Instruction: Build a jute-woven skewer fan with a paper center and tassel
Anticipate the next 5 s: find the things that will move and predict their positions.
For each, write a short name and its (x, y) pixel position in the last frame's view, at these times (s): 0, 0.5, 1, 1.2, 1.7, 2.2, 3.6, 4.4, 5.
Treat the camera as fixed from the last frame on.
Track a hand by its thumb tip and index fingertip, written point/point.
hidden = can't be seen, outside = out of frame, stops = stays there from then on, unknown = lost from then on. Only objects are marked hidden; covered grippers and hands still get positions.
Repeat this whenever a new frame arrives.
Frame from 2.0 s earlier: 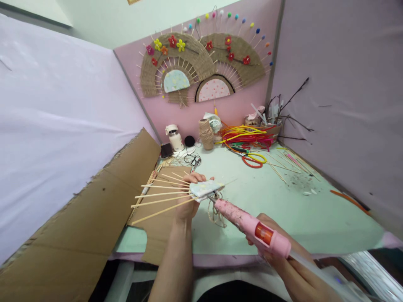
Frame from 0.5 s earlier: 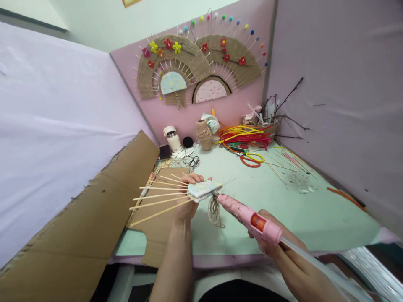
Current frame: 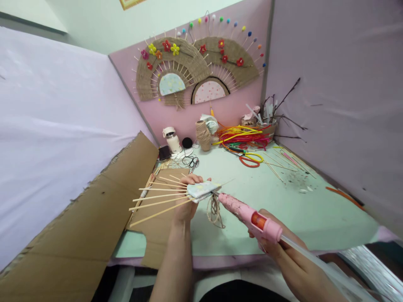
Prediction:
skewer fan with paper center and tassel: (201, 191) (202, 190) (203, 190) (200, 188) (186, 183) (195, 181) (215, 186) (217, 189) (218, 190)
pink hot glue gun: (252, 219) (251, 221) (261, 226) (290, 210) (296, 187) (281, 179) stops
left hand: (197, 187)/(194, 185) (199, 187)/(195, 186) (199, 188)/(195, 185) (197, 186)/(193, 184) (182, 183)/(182, 180) (195, 180)/(192, 172) (200, 182)/(202, 184) (199, 186)/(201, 188) (199, 188)/(204, 191)
right hand: (262, 233)/(246, 223) (262, 236)/(243, 227) (264, 236)/(243, 226) (284, 215)/(263, 202) (298, 191)/(306, 187) (210, 184)/(207, 177) (234, 182)/(236, 184) (234, 184)/(233, 186) (236, 184)/(237, 188)

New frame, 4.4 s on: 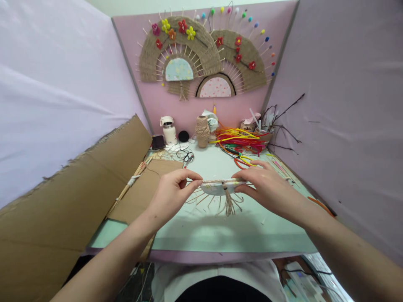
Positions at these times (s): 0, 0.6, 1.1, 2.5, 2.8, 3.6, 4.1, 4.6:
left hand: (200, 180)/(201, 182) (201, 182)/(204, 186) (200, 184)/(199, 187) (197, 185)/(206, 184) (202, 188)/(206, 184) (216, 181)/(223, 175) (209, 182)/(217, 173) (209, 183)/(218, 175)
right hand: (235, 183)/(233, 185) (236, 184)/(236, 187) (236, 186)/(234, 186) (236, 187)/(235, 186) (234, 187)/(226, 176) (229, 184)/(221, 184) stops

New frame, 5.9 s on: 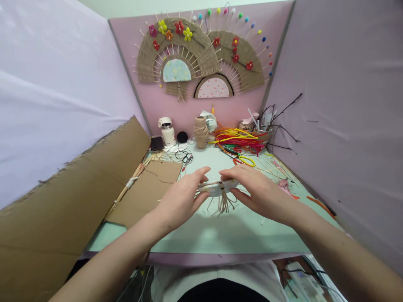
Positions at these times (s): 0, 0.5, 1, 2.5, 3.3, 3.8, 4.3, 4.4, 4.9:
skewer fan with paper center and tassel: (215, 188) (218, 190) (218, 193) (213, 196) (212, 196) (214, 197) (212, 197) (212, 197) (216, 185)
left hand: (206, 191)/(210, 171) (208, 191)/(215, 181) (211, 193)/(219, 183) (204, 193)/(207, 184) (203, 192)/(208, 185) (212, 197)/(209, 196) (203, 199)/(204, 196) (202, 198)/(204, 195) (189, 196)/(190, 195)
right hand: (232, 187)/(218, 176) (229, 192)/(223, 188) (229, 191)/(225, 195) (226, 196)/(222, 195) (226, 196)/(220, 195) (222, 198)/(217, 198) (223, 200)/(218, 199) (223, 200)/(218, 199) (228, 189)/(223, 186)

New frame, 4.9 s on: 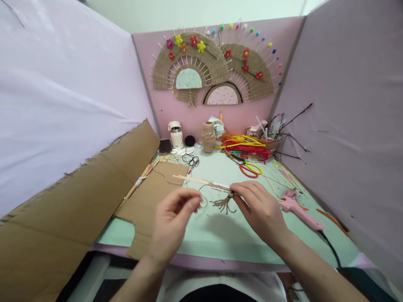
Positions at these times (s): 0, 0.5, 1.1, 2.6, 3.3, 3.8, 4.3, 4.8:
skewer fan with paper center and tassel: (223, 188) (210, 192) (185, 200) (193, 229) (193, 231) (194, 204) (191, 218) (200, 212)
strand of jute twine: (169, 180) hidden hidden (188, 178) (189, 181) (202, 178) (211, 168) (231, 181)
left hand: (198, 196)/(198, 195) (213, 192)/(207, 186) (191, 183)/(191, 182) (207, 219)/(200, 219) (205, 218)/(204, 207) (200, 193)/(196, 184) (196, 200)/(190, 193) (197, 200)/(193, 193)
right hand: (235, 193)/(229, 189) (219, 203)/(212, 199) unknown

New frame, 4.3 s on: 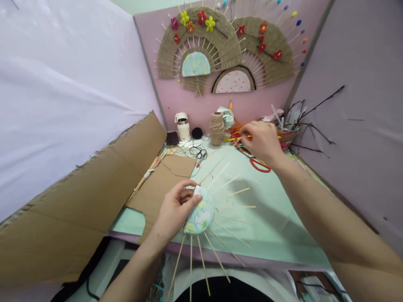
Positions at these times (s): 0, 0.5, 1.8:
skewer fan with paper center and tassel: (200, 212) (210, 207) (234, 229)
strand of jute twine: (220, 161) (242, 174) (269, 197)
left hand: (205, 195)/(198, 186) (206, 194)/(201, 187) (223, 228)/(226, 214)
right hand: (243, 133)/(239, 135) (273, 170)/(272, 168) (260, 228)/(252, 220)

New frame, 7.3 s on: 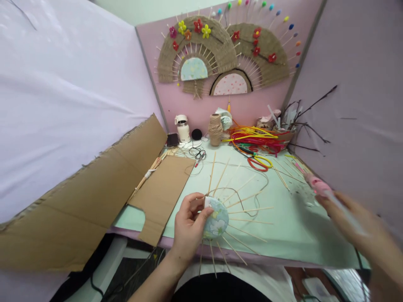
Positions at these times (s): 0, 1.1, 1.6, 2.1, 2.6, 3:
pink hot glue gun: (321, 188) (296, 204) stops
strand of jute twine: (256, 195) (215, 165) (214, 166) (217, 166) (232, 168) (231, 168)
left hand: (211, 207)/(203, 197) (217, 216)/(215, 204) (217, 217)/(214, 205) (217, 216)/(214, 206) (213, 215)/(210, 206) (212, 218)/(211, 207)
right hand: (317, 194)/(313, 199) (224, 201)/(217, 203) (225, 203)/(219, 206) (233, 200)/(222, 198) (227, 210)/(217, 202) (221, 212)/(210, 206)

